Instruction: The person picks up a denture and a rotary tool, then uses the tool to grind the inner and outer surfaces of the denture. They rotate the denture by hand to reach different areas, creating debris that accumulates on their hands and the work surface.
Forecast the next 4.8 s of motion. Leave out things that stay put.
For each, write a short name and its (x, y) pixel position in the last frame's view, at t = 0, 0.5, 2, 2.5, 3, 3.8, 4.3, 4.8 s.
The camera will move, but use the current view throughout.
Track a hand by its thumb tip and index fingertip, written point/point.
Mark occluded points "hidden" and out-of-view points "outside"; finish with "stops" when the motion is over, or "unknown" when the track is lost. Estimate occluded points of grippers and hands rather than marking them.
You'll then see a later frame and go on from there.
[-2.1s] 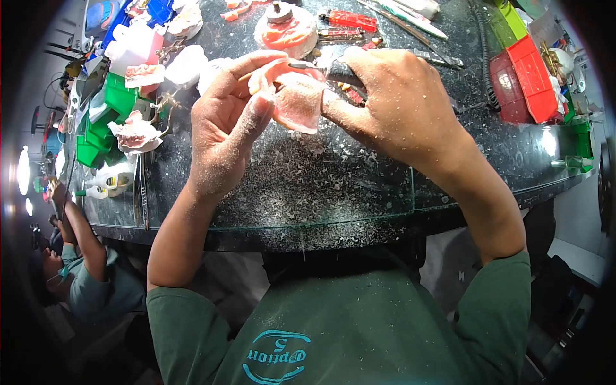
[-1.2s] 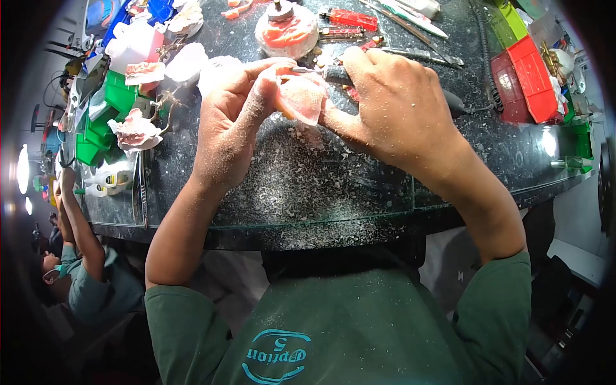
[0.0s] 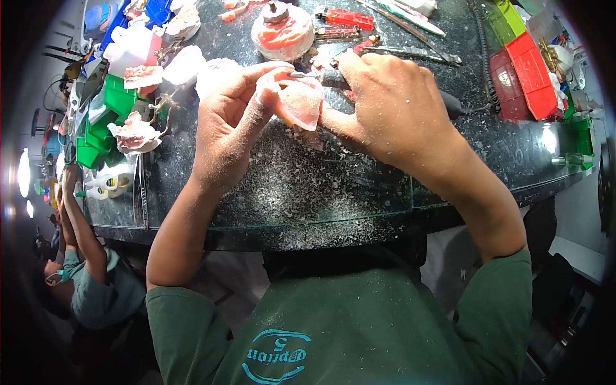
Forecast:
pink denture: (296, 100) (297, 102) (301, 96) (299, 95) (274, 87) (295, 116) (301, 106) (299, 110)
dark rotary grinding handpiece: (341, 79) (341, 76) (342, 80) (338, 77) (344, 64) (340, 93) (341, 81) (340, 80)
left hand: (273, 90)/(282, 65) (264, 88)/(283, 66) (267, 84)/(281, 72) (261, 81)/(286, 72) (245, 69)/(279, 74) (274, 89)/(289, 92) (275, 96)/(285, 70) (272, 100)/(288, 68)
right hand: (317, 105)/(353, 83) (314, 103)/(354, 81) (313, 99)/(355, 81) (309, 103)/(353, 81) (311, 109)/(357, 70) (314, 121)/(354, 93) (317, 106)/(357, 82) (315, 104)/(355, 81)

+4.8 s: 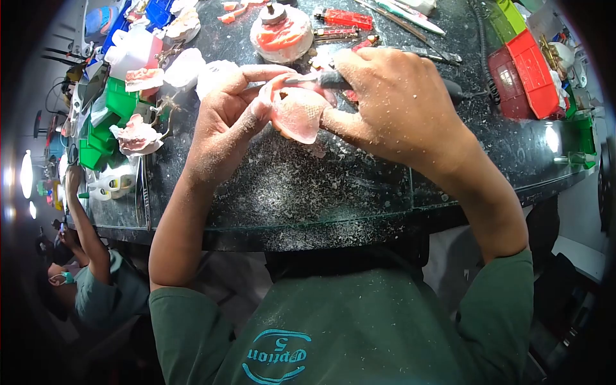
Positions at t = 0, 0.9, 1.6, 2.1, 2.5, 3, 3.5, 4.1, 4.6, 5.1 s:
pink denture: (296, 112) (279, 94) (275, 64) (274, 67) (280, 64) (276, 47) (293, 71) (286, 70) stops
dark rotary grinding handpiece: (338, 81) (350, 52) (336, 83) (332, 76) (349, 64) (360, 55) (346, 82) (346, 79) (346, 79) (349, 74)
left hand: (270, 102)/(286, 70) (239, 76)/(279, 62) (274, 97)/(247, 51) (274, 98)/(246, 56) (272, 95)/(262, 44) (263, 95)/(250, 66) (277, 102)/(263, 80) stops
right hand: (313, 105)/(353, 81) (320, 98)/(341, 55) (292, 118)/(348, 85) (291, 115)/(347, 79) (317, 76)/(325, 66) (325, 77)/(353, 65) (296, 116)/(354, 87) (296, 114)/(353, 83) (294, 113)/(348, 83) (299, 110)/(357, 77)

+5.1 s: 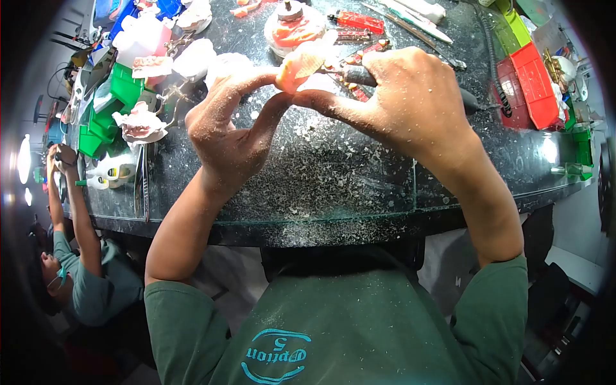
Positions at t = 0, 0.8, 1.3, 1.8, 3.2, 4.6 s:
pink denture: (303, 64) (299, 63) (295, 70) (304, 68) (299, 78) (295, 63)
dark rotary grinding handpiece: (362, 75) (350, 86) (350, 92) (349, 89) (348, 95) (390, 52)
right hand: (313, 105)/(368, 78) (310, 108)/(361, 89) (309, 111)/(360, 91) (302, 113)/(369, 89) (307, 123)/(358, 94) (334, 70)/(348, 41)

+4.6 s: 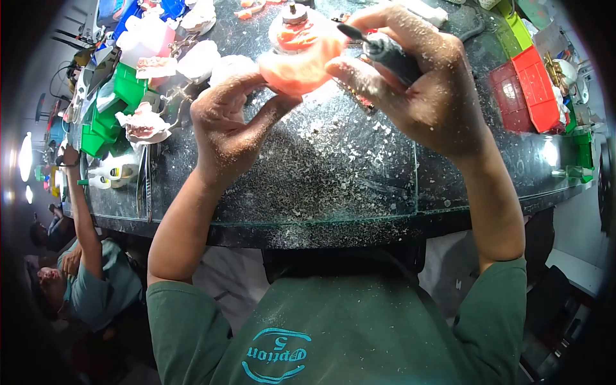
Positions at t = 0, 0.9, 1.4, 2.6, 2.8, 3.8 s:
pink denture: (300, 67) (307, 72) (299, 62) (314, 82) (318, 80) (312, 81)
dark rotary grinding handpiece: (395, 58) (351, 94) (350, 91) (391, 51) (392, 55) (367, 68)
left hand: (287, 103)/(281, 72) (293, 92)/(285, 74) (291, 97)/(285, 74) (287, 106)/(303, 77) (288, 103)/(306, 71) (284, 83)/(290, 57)
right hand: (339, 75)/(353, 46) (303, 112)/(361, 100) (311, 109)/(357, 96) (349, 64)/(353, 52) (348, 73)/(354, 66) (330, 94)/(365, 72)

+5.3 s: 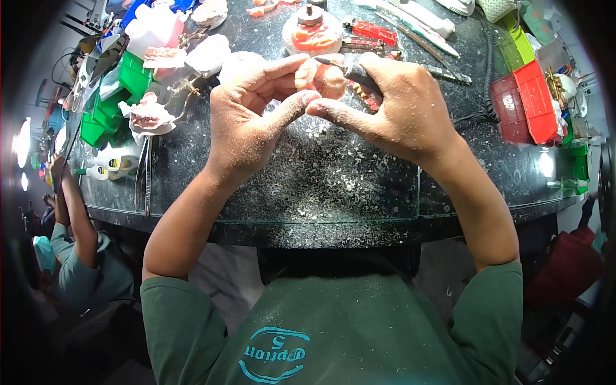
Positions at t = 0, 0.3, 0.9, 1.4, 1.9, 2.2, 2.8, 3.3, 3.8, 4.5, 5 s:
pink denture: (321, 78) (323, 81) (320, 84) (313, 82) (307, 81) (307, 82) (308, 81) (310, 83) (311, 81) (333, 94) (341, 84)
dark rotary grinding handpiece: (364, 77) (360, 94) (359, 88) (359, 95) (360, 94) (359, 93) (357, 98) (359, 90) (359, 101) (410, 55) (413, 61)
left hand: (309, 100)/(305, 61) (309, 102)/(306, 64) (307, 106)/(304, 66) (304, 106)/(303, 67) (303, 105)/(299, 69) (305, 106)/(302, 69) (307, 101)/(307, 68) (305, 104)/(300, 68) (307, 103)/(306, 67) (298, 90)/(308, 49) (287, 72)/(296, 52)
right hand: (316, 112)/(344, 72) (315, 123)/(352, 84) (323, 116)/(364, 91) (322, 118)/(367, 95) (317, 120)/(370, 96) (319, 119)/(368, 98) (320, 119)/(366, 100) (318, 122)/(367, 98) (319, 120)/(367, 99) (369, 64)/(373, 63) (369, 71)/(369, 80)

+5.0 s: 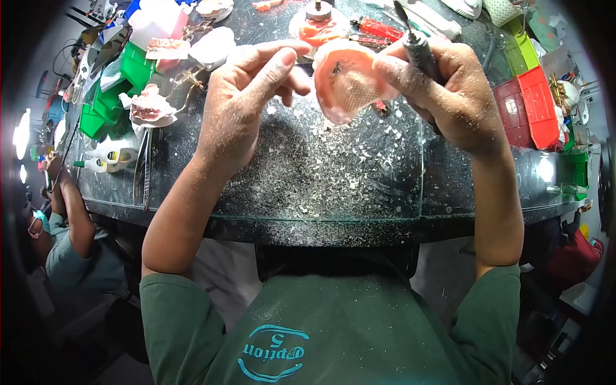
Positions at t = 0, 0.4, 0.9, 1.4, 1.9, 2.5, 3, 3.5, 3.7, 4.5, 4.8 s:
pink denture: (350, 81) (356, 73) (351, 73) (347, 70) (338, 81) (327, 70) (328, 74) stops
dark rotary grinding handpiece: (424, 61) (427, 56) (425, 57) (423, 57) (403, 64) (369, 84) (382, 76) (376, 82) (375, 81) (368, 88) (376, 78)
left hand: (295, 66)/(305, 47) (285, 51)/(298, 47) (313, 85)/(325, 66) (312, 85)/(320, 63) (324, 103)/(325, 88) (316, 96)/(320, 81) stops
right hand: (380, 69)/(378, 78) (386, 61)/(386, 67) (382, 64)/(377, 68) (383, 69)/(375, 64) (366, 77)/(373, 58) (323, 115)/(371, 94) (329, 114)/(376, 89) (328, 114)/(371, 90) (326, 118)/(368, 92) (325, 116)/(368, 96) (328, 114)/(371, 90)

